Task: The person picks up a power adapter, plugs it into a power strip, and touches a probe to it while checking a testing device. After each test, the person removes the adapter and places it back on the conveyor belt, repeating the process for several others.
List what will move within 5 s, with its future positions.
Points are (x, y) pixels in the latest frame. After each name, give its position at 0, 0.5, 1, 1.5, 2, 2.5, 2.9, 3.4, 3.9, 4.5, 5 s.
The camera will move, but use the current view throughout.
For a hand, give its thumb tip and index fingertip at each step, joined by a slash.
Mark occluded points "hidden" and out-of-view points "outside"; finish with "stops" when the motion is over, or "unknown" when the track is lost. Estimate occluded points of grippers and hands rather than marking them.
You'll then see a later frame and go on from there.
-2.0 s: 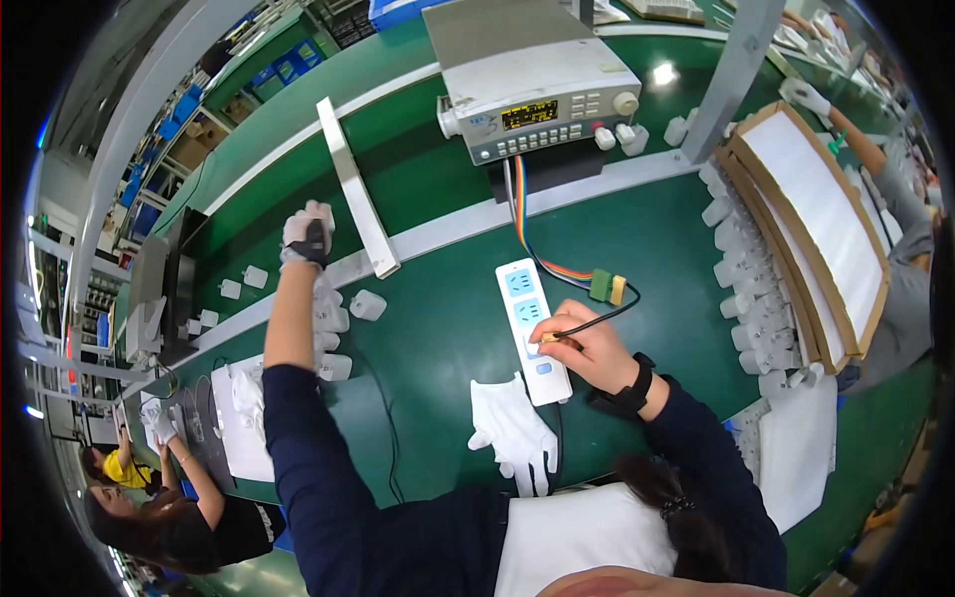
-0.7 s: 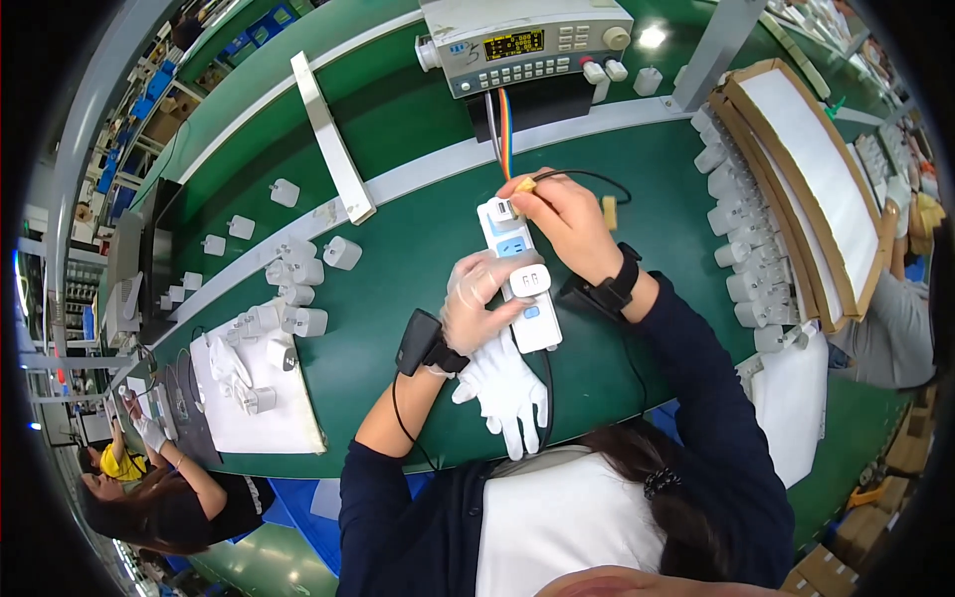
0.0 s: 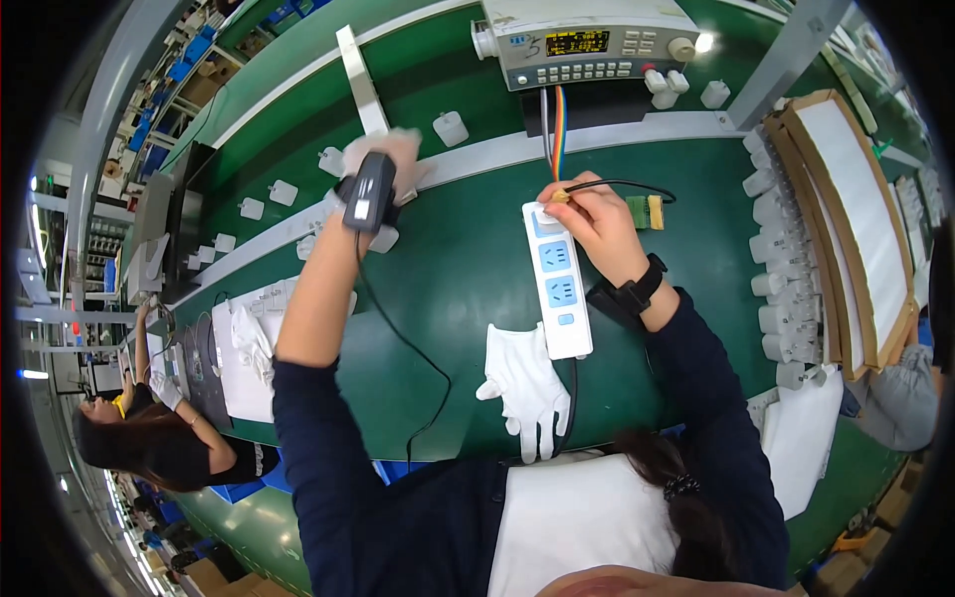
yellow-tipped test probe with black cable: (560, 196) (548, 185) (545, 189) (588, 186) (571, 276) (569, 282) (568, 278) (565, 279) (591, 204) (551, 195) (550, 198)
white power adapter: (546, 218) (546, 218) (546, 218) (543, 212) (467, 120) (492, 123) (492, 123) (492, 123) (492, 123) (492, 123) hidden
white power adapter: (384, 239) (518, 267) (565, 289) (560, 293) (560, 293) (560, 293) (560, 293) (560, 293) (566, 291) (419, 119) (463, 121)
white power adapter: (333, 161) (333, 161) (333, 161) (333, 161) (333, 161) (350, 131) (478, 157) (546, 211) (543, 218) stops
white power adapter: (282, 193) (282, 193) (282, 193) (282, 193) (282, 193) (282, 193) (282, 193) (282, 193) (282, 193) (282, 193) (298, 179)
left hand: (426, 170)/(406, 148) (511, 281)/(510, 226) (550, 303)/(565, 257) (546, 229)/(543, 187) (461, 123)/(448, 90) (359, 143)/(351, 135) (474, 168)/(474, 138) (546, 233)/(545, 189) (556, 305)/(566, 267) (423, 124)/(425, 94) (348, 158)/(344, 149)
right hand: (551, 207)/(550, 206) (546, 200)/(543, 198) (541, 205)/(537, 198) (575, 208)/(567, 203) (557, 291)/(557, 283) (556, 297)/(554, 285) (558, 291)/(555, 281) (557, 294)/(552, 282) (571, 225)/(564, 219) (544, 207)/(544, 204) (540, 208)/(537, 205)

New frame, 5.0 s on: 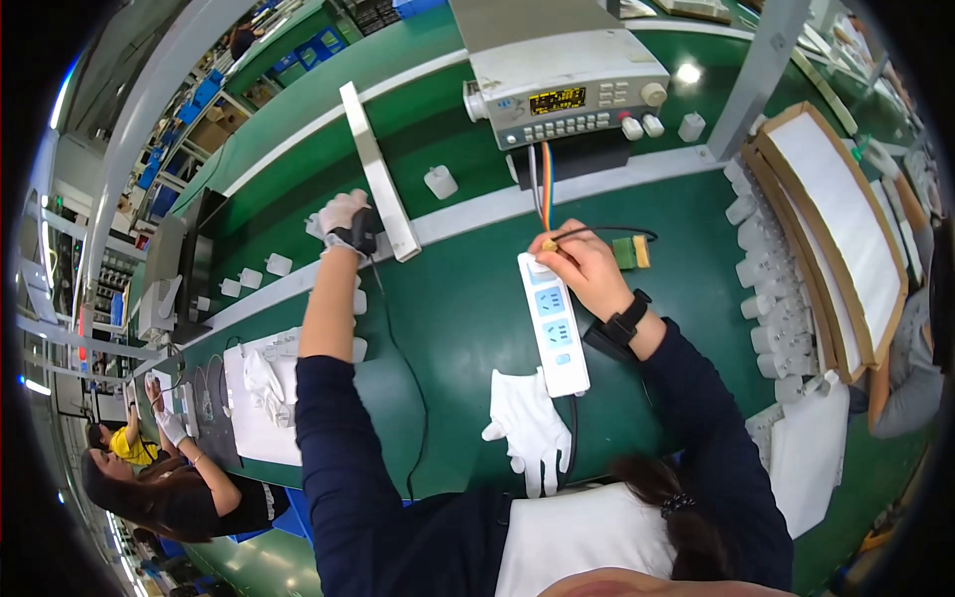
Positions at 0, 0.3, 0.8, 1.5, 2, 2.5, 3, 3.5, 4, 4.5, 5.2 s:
yellow-tipped test probe with black cable: (549, 245) (550, 231) (541, 241) (578, 249) (573, 320) (561, 327) (562, 318) (564, 319) (558, 230) (550, 240) (543, 233)
white power adapter: (540, 267) (540, 267) (540, 267) (542, 253) (459, 174) (497, 169) stops
white power adapter: (318, 225) (469, 230) (565, 327) (557, 331) (557, 331) (557, 331) (557, 331) (557, 331) (562, 327) (437, 181) (485, 186)
white power adapter: (278, 264) (278, 264) (278, 264) (278, 264) (278, 264) (328, 212) (537, 238) (540, 260) stops
white power adapter: (251, 278) (251, 278) (251, 278) (251, 278) (251, 278) (251, 278) (251, 278) (251, 278) (251, 278) (251, 278) (394, 192)
left hand: (362, 207)/(358, 199) (458, 242)/(455, 212) (559, 339)/(559, 307) (549, 272)/(543, 240) (456, 186)/(448, 151) (358, 205)/(355, 199) (539, 257)/(534, 209) (545, 306)/(537, 261) (564, 345)/(574, 310) (445, 181)/(435, 150) (398, 208)/(393, 183)
right hand: (540, 254)/(538, 252) (545, 246)/(544, 245) (533, 258)/(529, 247) (574, 262)/(566, 261) (562, 334)/(559, 324) (554, 339)/(550, 327) (554, 333)/(549, 321) (558, 331)/(553, 318) (551, 244)/(546, 243) (544, 251)/(545, 251) (539, 248)/(538, 244)

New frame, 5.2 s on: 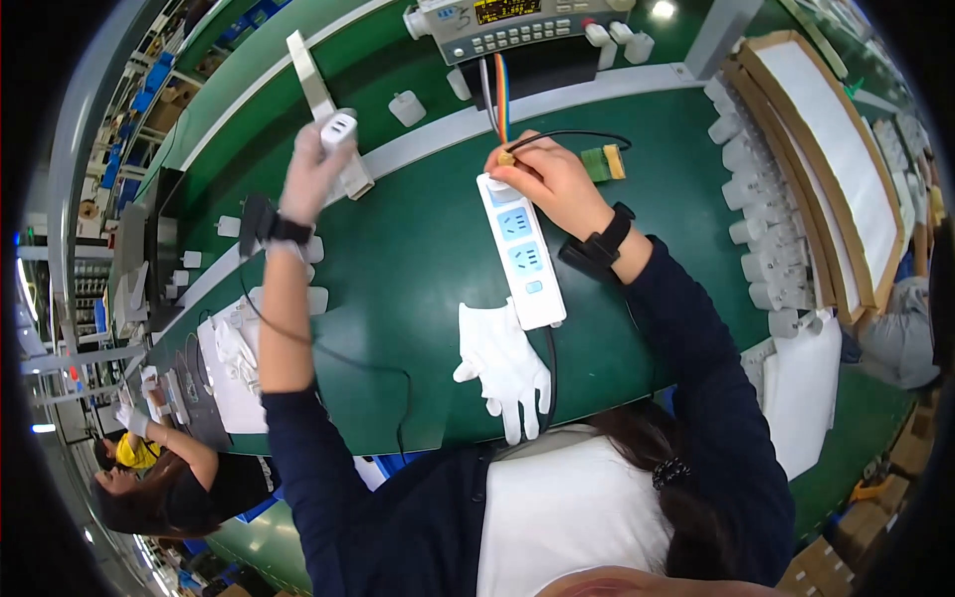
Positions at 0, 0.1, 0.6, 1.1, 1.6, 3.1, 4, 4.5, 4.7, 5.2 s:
yellow-tipped test probe with black cable: (504, 157) (510, 155) (503, 161) (536, 127) (545, 234) (533, 247) (511, 151) (522, 156) (522, 157) (513, 153)
white power adapter: (501, 187) (501, 187) (501, 187) (508, 181) (461, 141) (430, 101) (430, 101) (430, 101) (430, 101) hidden
white power adapter: (337, 130) (423, 163) (532, 258) (527, 258) (527, 258) (527, 258) (530, 256) (386, 119) (406, 111) (406, 111)
white power adapter: (226, 220) (226, 220) (226, 220) (226, 220) (226, 220) (498, 177) (503, 186) stops
left hand: (348, 149)/(342, 125) (422, 183)/(414, 146) (522, 277)/(522, 226) (512, 204)/(503, 165) (473, 159)/(457, 122) (509, 198)/(495, 164) (534, 272)/(538, 226) (386, 119)/(377, 104) (348, 187)/(345, 177) (328, 245)/(325, 229)
right hand: (501, 173)/(501, 170) (503, 172)/(499, 166) (496, 180)/(493, 168) (517, 146)/(507, 148) (539, 245)/(536, 242) (526, 263)/(520, 253) (512, 167)/(508, 164) (512, 169)/(511, 168) (516, 169)/(515, 166) (507, 168)/(503, 162)

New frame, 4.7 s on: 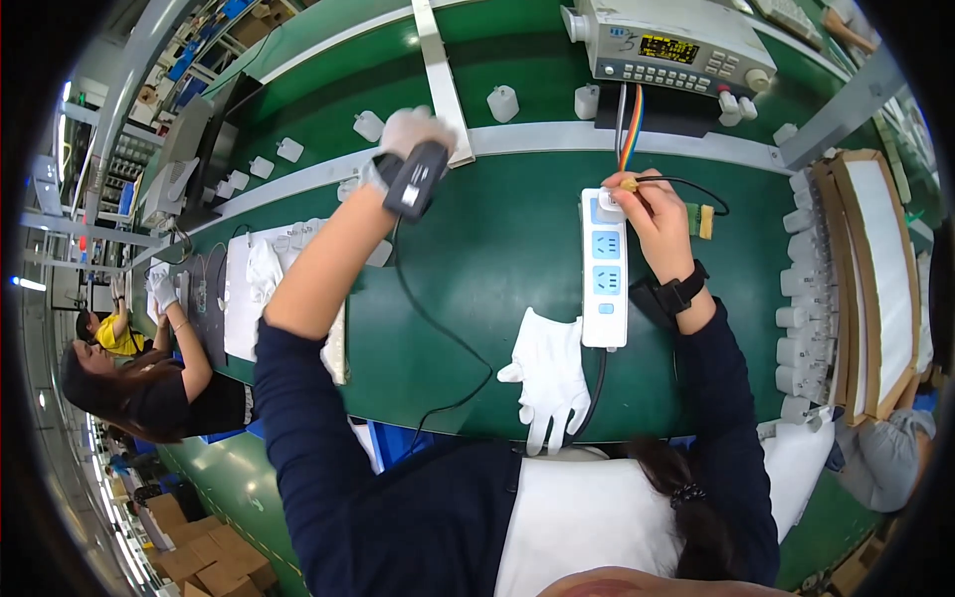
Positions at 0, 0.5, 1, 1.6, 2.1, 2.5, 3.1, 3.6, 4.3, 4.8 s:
yellow-tipped test probe with black cable: (628, 184) (622, 177) (615, 179) (659, 170) (627, 267) (622, 273) (618, 266) (615, 271) (659, 200) (628, 186)
white power adapter: (609, 203) (609, 203) (609, 203) (612, 199) (579, 141) (536, 105) (536, 105) (536, 105) (536, 105) hidden
white power adapter: (389, 197) (401, 193) (621, 276) (617, 278) (617, 278) (617, 278) (617, 278) (617, 278) (623, 277) (548, 110)
white power adapter: (369, 125) (369, 125) (369, 125) (369, 125) (369, 125) (412, 104) (451, 88) (613, 196) (615, 204) (615, 204)
left hand: (444, 152)/(443, 141) (405, 201)/(405, 185) (590, 285)/(614, 250) (596, 220)/(601, 180) (575, 161)/(570, 124) (486, 98)/(484, 76) (461, 102)/(449, 81) (595, 214)/(603, 174) (600, 292)/(619, 258) (545, 130)/(544, 91)
right hand: (621, 193)/(618, 190) (614, 189)/(609, 181) (609, 194)/(604, 186) (639, 188)/(627, 184) (615, 276)/(613, 269) (610, 284)/(608, 272) (606, 279)/(602, 266) (606, 282)/(603, 269) (638, 220)/(630, 209) (621, 194)/(615, 193)

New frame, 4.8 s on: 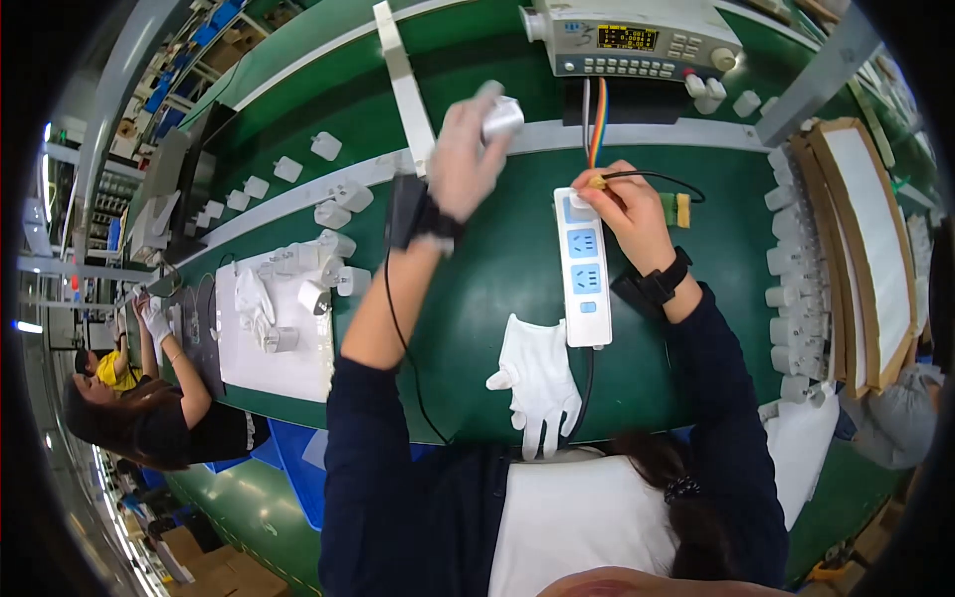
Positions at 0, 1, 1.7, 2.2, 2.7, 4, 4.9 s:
yellow-tipped test probe with black cable: (595, 182) (580, 174) (578, 180) (609, 255) (598, 272) (589, 269) (592, 181)
white power adapter: (501, 116) (532, 108) (532, 108) (532, 108) (532, 108) (532, 108) hidden
white power adapter: (580, 204) (580, 204) (580, 204) (583, 196) (465, 113) (533, 103) (533, 103)
white power adapter: (352, 196) (548, 239) (584, 280) (584, 280) (584, 280) (584, 280) (504, 123)
white power adapter: (325, 146) (325, 146) (325, 146) (325, 146) (325, 146) (592, 202) (576, 205)
left hand: (505, 135)/(499, 95) (538, 254)/(544, 207) (559, 225)/(557, 177) (571, 216)/(573, 177) (469, 109)/(470, 87) (569, 218)/(573, 174) (503, 143)/(493, 101)
right hand: (588, 191)/(583, 191) (574, 188)/(567, 181) (577, 193)/(571, 188) (597, 267)/(593, 262) (584, 290)/(582, 277) (581, 285)/(577, 270) (584, 192)/(582, 192)

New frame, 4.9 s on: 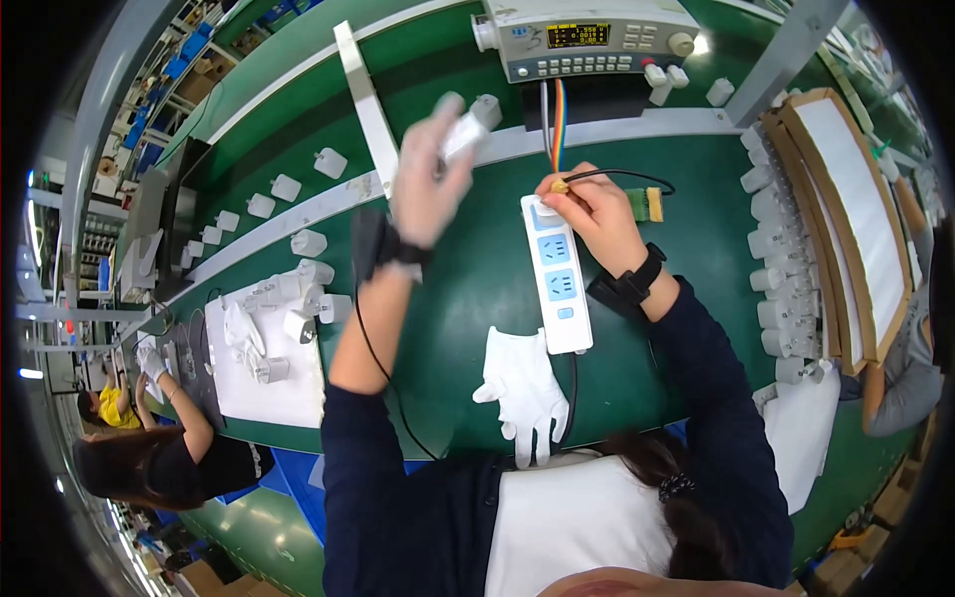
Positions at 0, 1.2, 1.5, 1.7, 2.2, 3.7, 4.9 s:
yellow-tipped test probe with black cable: (560, 185) (548, 182) (547, 184) (546, 183) (584, 255) (563, 277) (580, 267)
white power adapter: (463, 137) (477, 123) (477, 123) (477, 123) (477, 123) (477, 123) hidden
white power adapter: (545, 210) (545, 210) (545, 210) (545, 210) (545, 205) (481, 118) (481, 118)
white power adapter: (330, 163) (566, 279) stops
white power adapter: (285, 188) (285, 188) (285, 188) (285, 188) (285, 188) (548, 195) (549, 205)
left hand: (467, 155)/(453, 114) (552, 296)/(559, 252) (547, 299)/(553, 254) (540, 227)/(530, 183) (545, 225)/(541, 184) (544, 217)/(531, 180) (559, 304)/(565, 258)
right hand: (553, 197)/(551, 197) (544, 199)/(539, 194) (541, 199)/(534, 189) (543, 197)/(537, 189) (573, 274)/(566, 268) (556, 292)/(552, 279) (571, 280)/(565, 273)

